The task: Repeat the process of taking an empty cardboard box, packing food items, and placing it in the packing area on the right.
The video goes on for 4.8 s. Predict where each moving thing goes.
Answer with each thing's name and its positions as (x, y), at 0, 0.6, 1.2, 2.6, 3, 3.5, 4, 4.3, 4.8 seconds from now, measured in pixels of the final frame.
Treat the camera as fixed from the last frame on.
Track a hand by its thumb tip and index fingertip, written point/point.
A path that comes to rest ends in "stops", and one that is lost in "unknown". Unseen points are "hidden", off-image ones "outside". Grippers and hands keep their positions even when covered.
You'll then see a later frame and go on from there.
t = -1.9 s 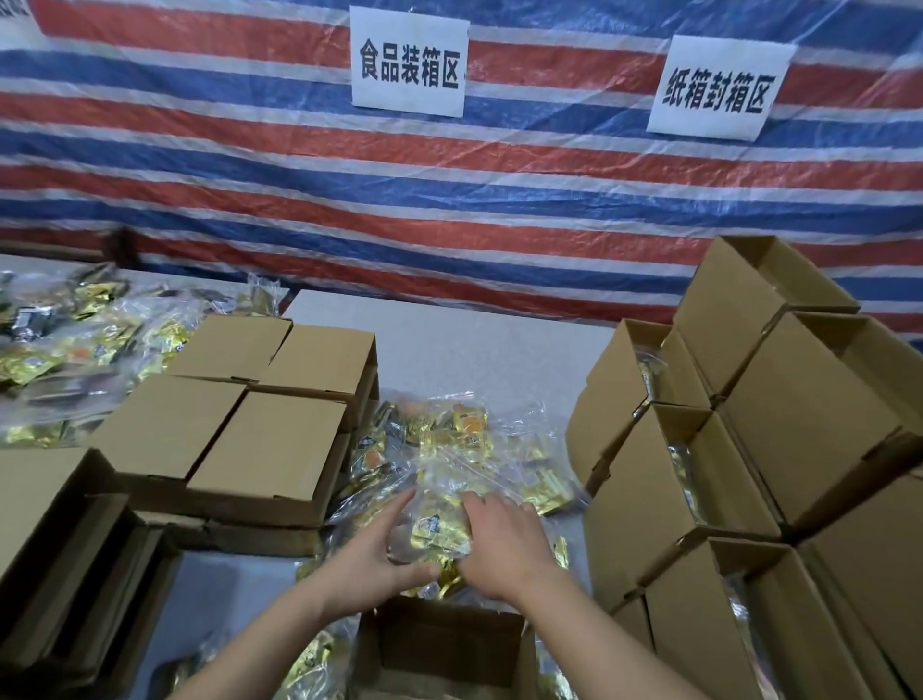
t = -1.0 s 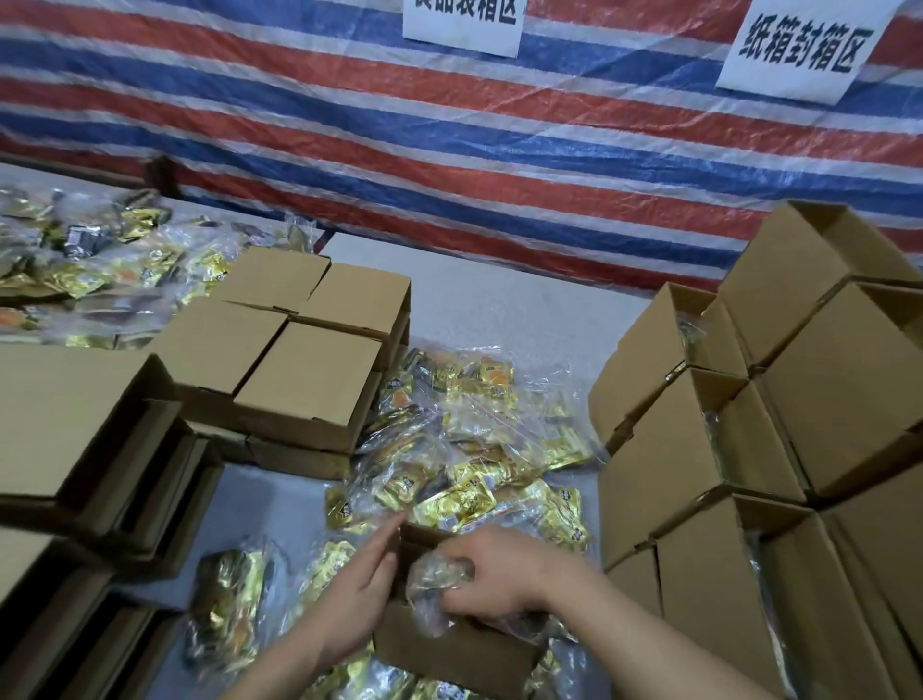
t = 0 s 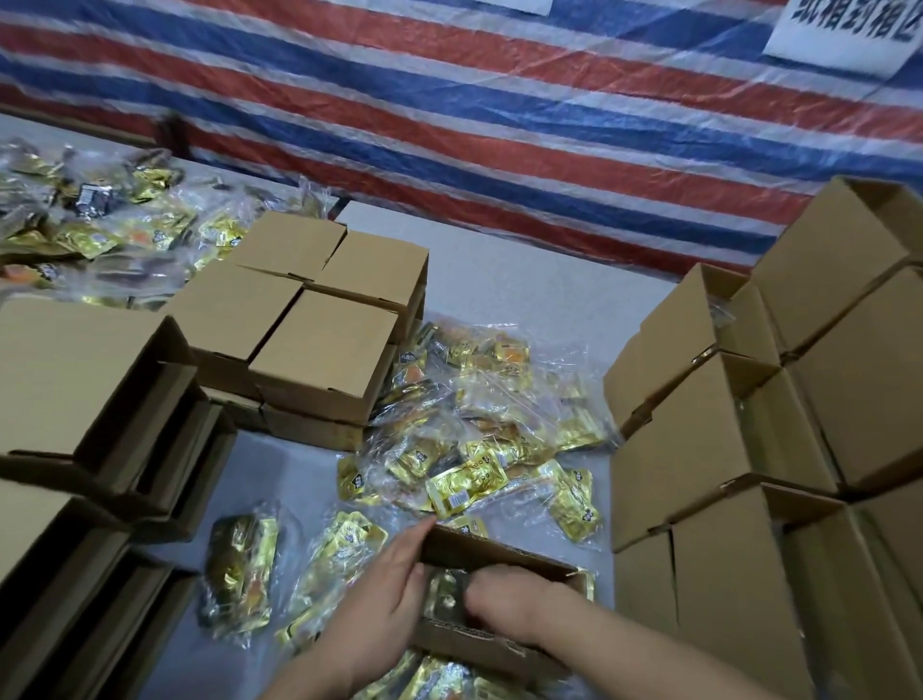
open cardboard box: (498, 606) (501, 603) (486, 602) (487, 559) (487, 559) (487, 559) (488, 601) (485, 597) (496, 608)
clear bag of gold snack packets: (447, 596) (455, 602) (498, 597) (498, 597) (498, 597) (498, 597) hidden hidden hidden
clear bag of gold snack packets: hidden hidden (504, 401) (486, 405) (568, 408) (564, 476) (497, 566) (463, 587) (464, 602)
left hand: (426, 558)/(440, 510) (434, 565)/(448, 518) (443, 530)/(445, 500) (447, 430)/(447, 388) (523, 402)/(540, 343) (526, 510)/(518, 395) (440, 543)/(447, 497) (438, 553)/(447, 504) (439, 565)/(448, 515)
right hand: (484, 616)/(484, 616) (504, 633)/(507, 637) (501, 531)/(512, 564) (527, 472)/(524, 489) (509, 454)/(592, 330) (569, 507)/(571, 422) (517, 578)/(502, 545) (503, 590)/(480, 563) (477, 623)/(487, 637)

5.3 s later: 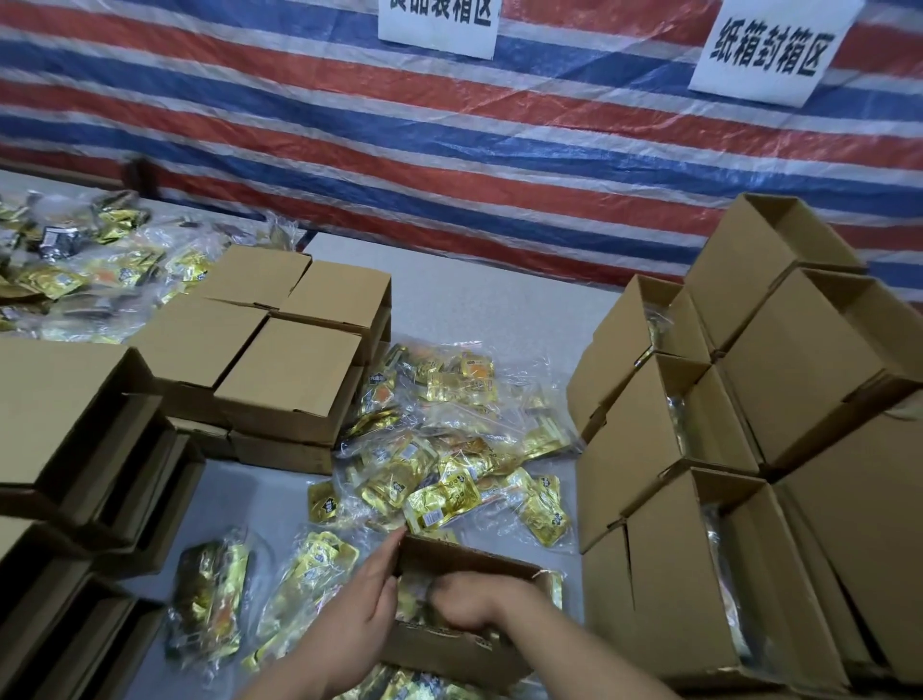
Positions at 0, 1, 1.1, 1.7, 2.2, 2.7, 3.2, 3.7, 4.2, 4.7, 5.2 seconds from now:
open cardboard box: (464, 613) (465, 502) (488, 446) (685, 429) (732, 329) (709, 249) (693, 281) (688, 285) (700, 272) (711, 272) (711, 272)
open cardboard box: (58, 426) (58, 426) (58, 426) (58, 426) (58, 426) (58, 426) (58, 426) (58, 426) (58, 426) (58, 426) outside
clear bag of gold snack packets: (421, 599) (484, 505) (506, 465) (746, 466) (780, 337) (740, 231) (721, 262) (718, 269) hidden hidden hidden
left hand: (399, 570)/(406, 518) (441, 476)/(386, 446) (503, 445)/(444, 408) (763, 429)/(715, 404) (756, 288)/(744, 317) (738, 200)/(719, 235) (710, 231)/(688, 246) (726, 230)/(692, 245) (636, 224)/(624, 247) (377, 435)/(384, 458) (104, 433)/(27, 376)
right hand: (424, 586)/(423, 599) (535, 484)/(524, 471) (558, 449)/(552, 447) (834, 410)/(824, 397) (867, 302)/(862, 297) (794, 206)/(792, 199) (762, 243)/(776, 221) (759, 250)/(773, 230) (720, 194)/(719, 206) (456, 410)/(445, 406) (173, 414)/(180, 381)

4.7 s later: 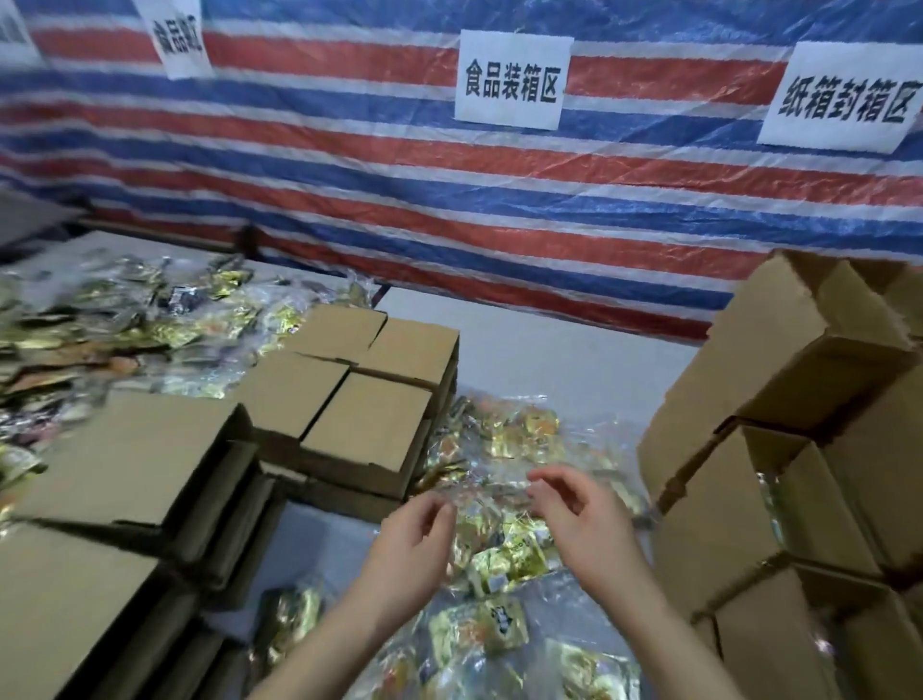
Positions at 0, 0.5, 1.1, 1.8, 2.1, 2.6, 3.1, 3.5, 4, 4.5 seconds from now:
open cardboard box: (137, 469) (118, 463) (313, 431) outside outside (527, 661) (527, 661) (527, 661) (527, 661) outside
clear bag of gold snack packets: hidden hidden hidden (466, 533) (466, 533) (471, 519) (471, 516) (569, 446) (644, 502) (684, 532)
left hand: (452, 501)/(458, 524) (217, 480)/(164, 427) (264, 388)/(281, 383) (502, 657)/(499, 656) (522, 602)/(495, 638) (480, 554)/(456, 500) (481, 540)/(457, 506) (573, 499)/(543, 431) (612, 533)/(629, 481) (499, 589)/(494, 560)
right hand: (530, 481)/(520, 478) (275, 468)/(281, 437) (339, 371)/(314, 343) (552, 691)/(553, 673) (541, 680)/(556, 671) (536, 578)/(554, 601) (547, 534)/(555, 572) (538, 437)/(545, 453) (628, 469)/(606, 473) (709, 477)/(655, 459)

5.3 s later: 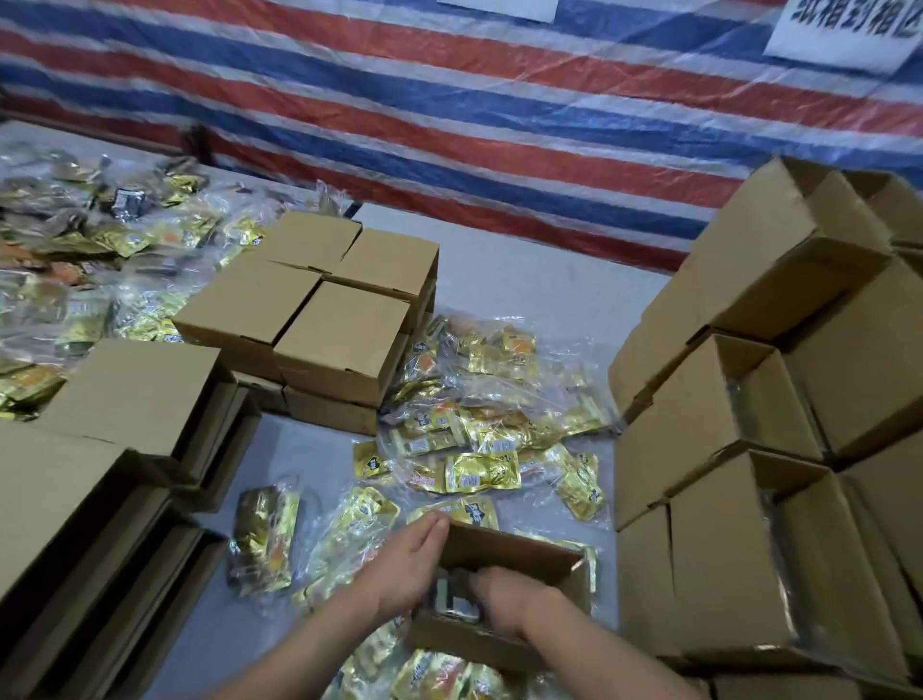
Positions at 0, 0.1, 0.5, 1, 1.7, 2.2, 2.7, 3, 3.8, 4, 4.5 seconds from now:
clear bag of gold snack packets: (459, 595) (452, 597) (471, 594) (458, 593) (494, 586) (494, 586) (494, 586) (494, 586) (494, 586) (494, 586) hidden
clear bag of gold snack packets: (265, 537) (265, 537) (265, 537) (265, 537) (265, 537) (276, 533) (298, 490) (405, 376) (570, 433) (484, 510) (451, 546)
left hand: (445, 516)/(460, 532) (442, 518)/(458, 534) (447, 520)/(463, 534) (445, 519)/(461, 535) (391, 473)/(392, 473) (285, 531)/(233, 500) (312, 481)/(298, 478) (417, 391)/(419, 370) (510, 427)/(514, 417) (461, 516)/(471, 508) (449, 505)/(457, 510)
right hand: (482, 623)/(463, 592) (467, 627)/(455, 587) (451, 618)/(479, 634) (454, 578)/(460, 595) (501, 507)/(512, 544) (490, 463)/(504, 501) (487, 455)/(502, 492) (437, 376)/(446, 357) (547, 444)/(564, 393) (499, 542)/(481, 490) (467, 580)/(463, 560)

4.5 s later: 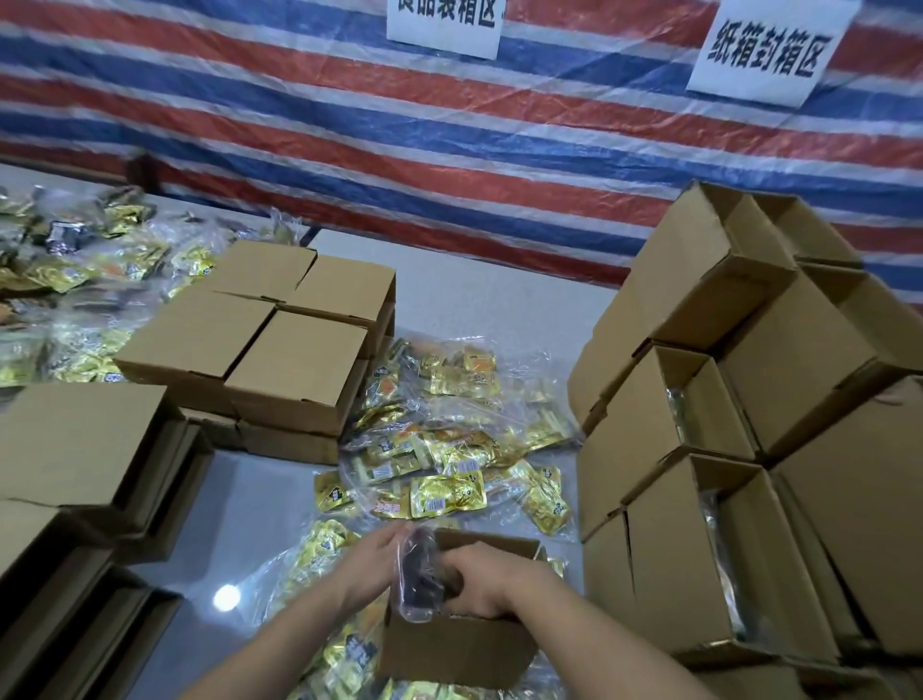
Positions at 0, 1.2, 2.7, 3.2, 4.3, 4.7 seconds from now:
open cardboard box: (461, 618) (474, 623) (583, 422) (780, 353) stops
clear bag of gold snack packets: (421, 574) (462, 611) (581, 413) (762, 328) (767, 326) hidden
left hand: (415, 532)/(424, 537) (419, 536)/(430, 563) (565, 375)/(523, 385) (734, 314)/(710, 322) (770, 290)/(711, 319) (714, 262)/(700, 292)
right hand: (436, 609)/(431, 588) (445, 576)/(451, 608) (635, 412)/(627, 383) (808, 332)/(812, 325) (817, 314)/(825, 311) (737, 264)/(738, 253)

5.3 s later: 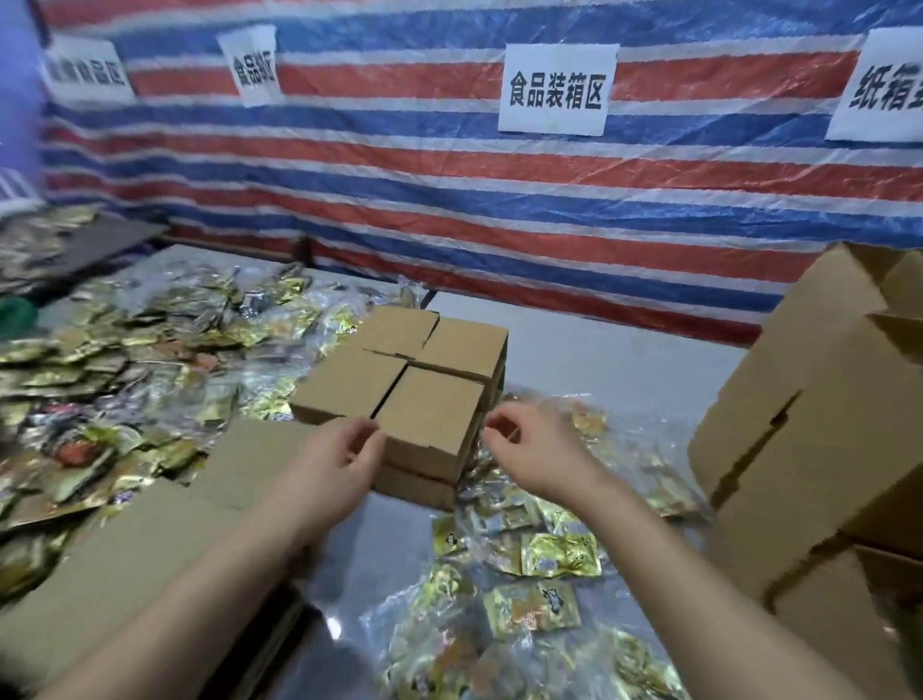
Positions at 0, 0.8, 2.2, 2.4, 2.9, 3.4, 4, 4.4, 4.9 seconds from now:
open cardboard box: (108, 592) (329, 536) outside (578, 694) (609, 678) (620, 689) (620, 689) outside (611, 695)
clear bag of gold snack packets: (531, 606) (531, 606) (531, 606) (531, 606) (543, 601) (546, 487) (726, 526) (624, 611) (568, 674)
left hand: (382, 431)/(385, 440) (364, 449)/(394, 423) (569, 633)/(542, 637) (539, 549)/(522, 571) (516, 613)/(527, 578) (572, 497)/(552, 470) (709, 474)/(688, 444) (575, 599)/(582, 595) (561, 599)/(575, 605)
right hand: (484, 428)/(478, 428) (397, 453)/(381, 413) (623, 672)/(626, 673) (637, 652)/(636, 666) (628, 636)/(633, 627) (615, 565)/(617, 547) (723, 454)/(663, 456) (615, 618)/(593, 567) outside/(559, 676)

